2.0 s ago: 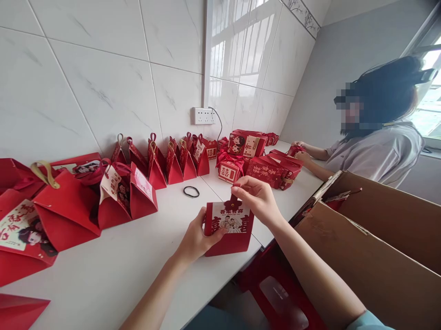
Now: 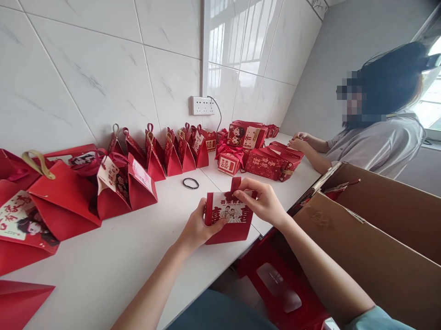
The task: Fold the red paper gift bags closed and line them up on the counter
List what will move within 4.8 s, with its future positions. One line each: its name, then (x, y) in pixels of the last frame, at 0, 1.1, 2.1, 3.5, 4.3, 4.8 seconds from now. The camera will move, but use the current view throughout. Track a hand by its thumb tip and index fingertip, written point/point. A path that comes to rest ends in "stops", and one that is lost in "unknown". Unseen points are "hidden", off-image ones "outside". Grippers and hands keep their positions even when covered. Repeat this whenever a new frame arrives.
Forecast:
red gift bag with wedding couple picture and window: (229, 218) (254, 240) (244, 246) (235, 269) stops
left hand: (226, 218)/(217, 204) (225, 217)/(231, 199) (234, 222)/(230, 207) (228, 218)/(228, 213) (228, 215)/(229, 212) (228, 218)/(232, 213)
right hand: (233, 190)/(235, 196) (254, 180)/(250, 194) (240, 202)/(244, 203) (234, 222)/(237, 218) stops

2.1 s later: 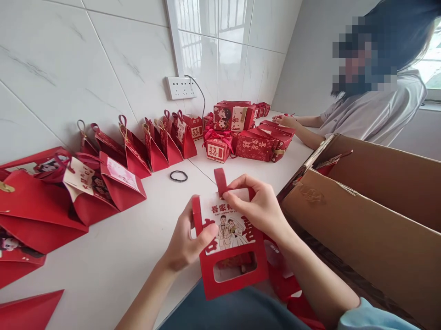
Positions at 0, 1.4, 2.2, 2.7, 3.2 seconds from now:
red gift bag with wedding couple picture and window: (229, 243) (220, 269) stops
left hand: (217, 218)/(213, 202) (211, 214)/(212, 208) (210, 212)/(212, 207) (211, 214)/(217, 208) (213, 215)/(220, 209)
right hand: (222, 195)/(228, 195) (217, 218)/(220, 213) (217, 214)/(214, 211) stops

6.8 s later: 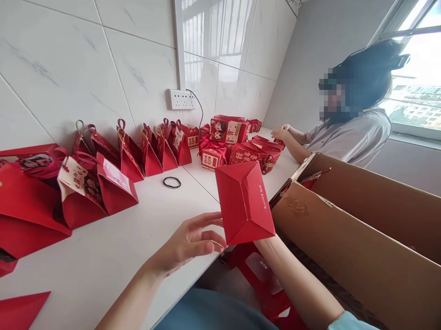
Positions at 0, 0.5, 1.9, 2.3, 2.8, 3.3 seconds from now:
red gift bag with wedding couple picture and window: hidden hidden (140, 193) (137, 183) (141, 180) (141, 180)
left hand: (217, 246)/(229, 216) (207, 243)/(226, 210) (207, 211)/(207, 237) (206, 212)/(208, 235) (211, 215)/(210, 236) (214, 215)/(211, 236)

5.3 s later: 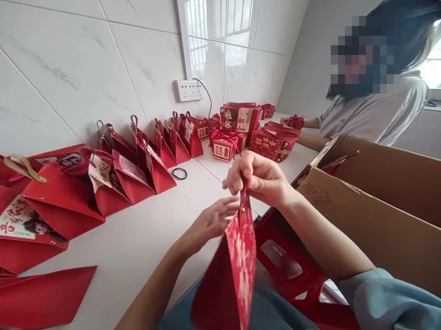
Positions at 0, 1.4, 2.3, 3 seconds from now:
right hand: (247, 179)/(250, 179) (352, 216)/(347, 219) (323, 216)/(321, 222) (323, 216)/(323, 218)

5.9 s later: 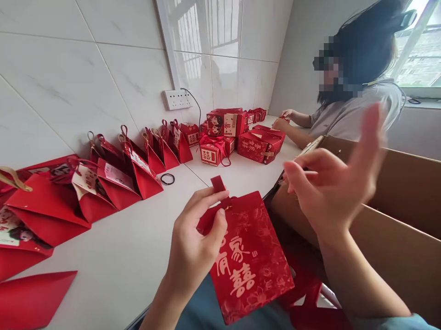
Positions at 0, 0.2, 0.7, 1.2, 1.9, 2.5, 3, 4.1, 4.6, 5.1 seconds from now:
red floral gift bag with gold characters: (247, 257) (252, 258) (252, 270) (256, 271) (257, 274) (243, 248) (263, 261) (267, 267) (268, 262) (273, 271)
left hand: (221, 208)/(230, 196) (227, 211)/(239, 197) (230, 214)/(242, 197) (231, 215)/(243, 198) (234, 214)/(240, 196) (221, 207)/(219, 195) (236, 206)/(238, 191) (257, 219)/(257, 227) (250, 210)/(248, 219) (252, 209)/(251, 217)
right hand: (286, 171)/(298, 131) (244, 207)/(236, 185) (245, 214)/(237, 215) (246, 215)/(239, 217) (248, 213)/(238, 213) (321, 138)/(425, 82) (310, 156)/(324, 112) (253, 193)/(247, 183) (255, 214)/(255, 222) (256, 217)/(260, 224)

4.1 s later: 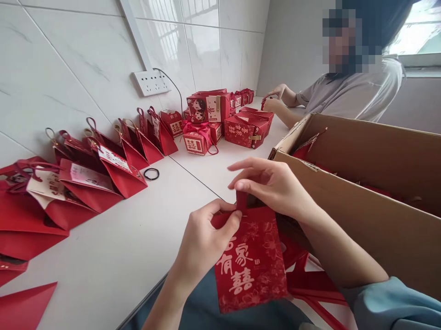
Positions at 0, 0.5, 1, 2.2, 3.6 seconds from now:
red floral gift bag with gold characters: (248, 258) (249, 253) (254, 262) (256, 265) (256, 258)
left hand: (239, 209)/(240, 217) (230, 201)/(230, 211) (232, 201)/(233, 208) (233, 209)/(236, 212) (236, 196)/(237, 212)
right hand: (231, 185)/(227, 173) (236, 205)/(237, 213) (237, 208)/(242, 215) (245, 210)/(246, 216) (246, 206)/(248, 211)

